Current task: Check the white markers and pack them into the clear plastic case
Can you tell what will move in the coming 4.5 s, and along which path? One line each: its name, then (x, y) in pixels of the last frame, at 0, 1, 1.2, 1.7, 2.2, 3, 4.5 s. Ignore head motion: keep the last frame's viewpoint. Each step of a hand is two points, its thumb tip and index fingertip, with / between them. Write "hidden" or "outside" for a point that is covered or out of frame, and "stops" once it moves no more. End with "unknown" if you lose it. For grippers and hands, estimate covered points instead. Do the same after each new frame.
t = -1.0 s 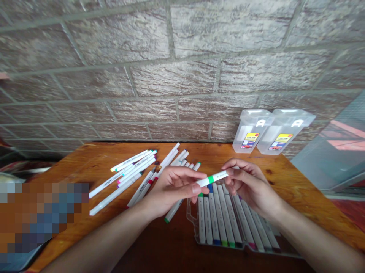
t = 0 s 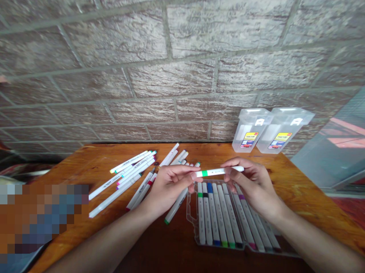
white marker with green band: (216, 172) (214, 176) (213, 176) (211, 180) (212, 186) (211, 185) (206, 171)
left hand: (200, 174)/(203, 170) (203, 177)/(201, 176) (204, 175)/(201, 179) (206, 182)/(202, 180) (207, 190)/(211, 187) (208, 187)/(208, 185) (191, 163)/(193, 170)
right hand: (225, 168)/(222, 169) (220, 174)/(217, 175) (217, 175)/(214, 176) (212, 183)/(210, 182) (207, 192)/(207, 191) (207, 190)/(207, 190) (221, 173)/(214, 169)

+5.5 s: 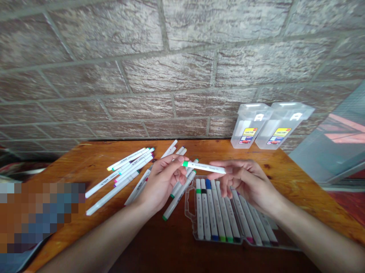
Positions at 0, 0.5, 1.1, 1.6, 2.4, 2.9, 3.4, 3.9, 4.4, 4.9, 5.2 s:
white marker with green band: (202, 167) (202, 165) (207, 159) (208, 161) (208, 161) (207, 163) (211, 176) (213, 181) (213, 180) (212, 176) (210, 172)
left hand: (186, 158)/(188, 163) (187, 158)/(190, 164) (185, 161)/(193, 156) (188, 166)/(197, 159) (192, 163)/(196, 159) (195, 164)/(197, 162) (203, 178)/(204, 175) (202, 185)/(209, 181) (204, 183)/(206, 183) (202, 177)/(203, 176) (198, 169)/(199, 170)
right hand: (224, 171)/(210, 164) (218, 167)/(210, 163) (226, 154)/(222, 160) (225, 154)/(221, 158) (227, 154)/(221, 162) (224, 158)/(219, 163) (209, 180)/(210, 178) (205, 187)/(210, 185) (208, 185)/(208, 184) (210, 179)/(208, 177) (212, 175)/(208, 171)

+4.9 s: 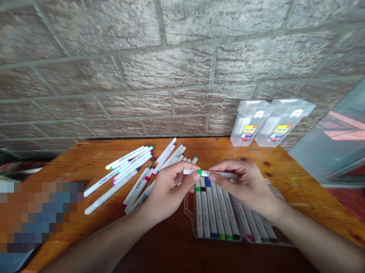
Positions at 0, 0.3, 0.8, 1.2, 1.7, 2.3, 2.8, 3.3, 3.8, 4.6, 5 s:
white marker with green band: (211, 174) (210, 170) (205, 165) (204, 164) (204, 163) (205, 161) (208, 160) stops
left hand: (201, 175)/(202, 173) (198, 167)/(199, 168) (188, 162)/(193, 163) (188, 161)/(192, 162) (188, 159)/(192, 160) (185, 158)/(194, 157) (188, 161)/(196, 157) (191, 168)/(199, 156) (192, 167)/(199, 156) (187, 163)/(194, 161) (189, 165)/(194, 159)
right hand: (209, 177)/(208, 175) (211, 173)/(207, 169) (218, 166)/(214, 163) (224, 164)/(218, 160) (228, 160)/(218, 156) (227, 155)/(220, 155) (228, 153)/(226, 155) (228, 153)/(227, 155) (228, 153)/(228, 159) (226, 156)/(227, 161) (227, 155)/(226, 158)

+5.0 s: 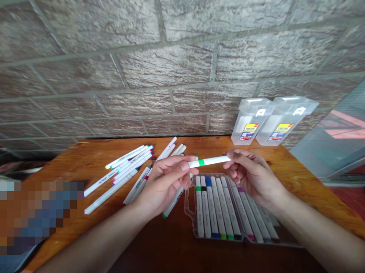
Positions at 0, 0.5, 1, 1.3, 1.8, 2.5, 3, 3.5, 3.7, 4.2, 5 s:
white marker with green band: (209, 161) (209, 160) (210, 161) (209, 162) (208, 164) (214, 179) (215, 181) (213, 180) (212, 176) (209, 172) (203, 165)
left hand: (190, 164)/(195, 159) (191, 159)/(196, 162) (194, 165)/(197, 159) (195, 163)/(196, 162) (197, 167)/(195, 165) (207, 183)/(207, 180) (205, 183)/(207, 181) (204, 180)/(205, 180) (203, 174)/(203, 177) (196, 167)/(197, 171) (187, 158)/(187, 163)
right hand: (228, 154)/(227, 158) (230, 152)/(232, 161) (230, 152)/(231, 160) (229, 153)/(229, 160) (223, 159)/(222, 164) (207, 184)/(210, 183) (208, 184)/(208, 184) (207, 184)/(208, 183) (209, 180)/(208, 179) (211, 173)/(210, 173) (220, 166)/(215, 163)

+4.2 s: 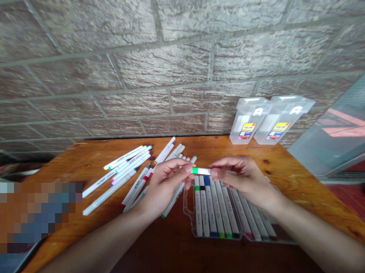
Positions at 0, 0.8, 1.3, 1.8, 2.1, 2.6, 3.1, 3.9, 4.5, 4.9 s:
white marker with green band: (208, 171) (201, 165) (201, 164) (201, 164) (202, 161) (203, 161) (207, 162) stops
left hand: (194, 166)/(196, 170) (186, 158)/(185, 163) (184, 158)/(183, 161) (184, 158)/(183, 162) (180, 156)/(185, 158) (182, 157)/(191, 158) (183, 164)/(195, 158) (188, 166)/(198, 160) (193, 164)/(198, 160) (195, 166)/(198, 162)
right hand: (210, 172)/(208, 172) (218, 165)/(213, 163) (222, 165)/(214, 160) (225, 165)/(215, 159) (226, 161)/(216, 157) (222, 157)/(216, 157) (224, 154)/(220, 157) (224, 154)/(221, 156) (224, 153)/(221, 157) (223, 155)/(220, 160)

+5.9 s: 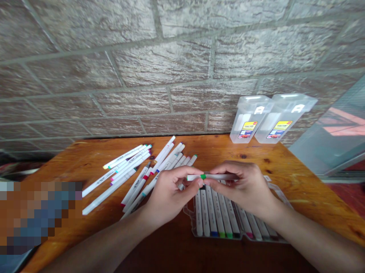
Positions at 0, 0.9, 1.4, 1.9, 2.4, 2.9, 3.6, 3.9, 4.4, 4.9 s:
white marker with green band: (212, 177) (212, 177) (212, 176) (210, 172) (206, 167) (202, 164) stops
left hand: (203, 182)/(205, 177) (203, 181)/(205, 180) (202, 178)/(203, 179) (197, 170)/(199, 171) (192, 163)/(195, 166) (188, 161)/(190, 163) (188, 160)/(190, 163) (188, 160)/(190, 163) (187, 160)/(190, 165) (189, 158)/(193, 164)
right hand: (205, 183)/(209, 180) (206, 181)/(209, 182) (207, 181)/(207, 180) (209, 176)/(206, 173) (214, 169)/(211, 166) (219, 165)/(215, 164) (227, 162)/(218, 158) (229, 162)/(218, 158) (229, 162)/(218, 158) (224, 159)/(218, 159)

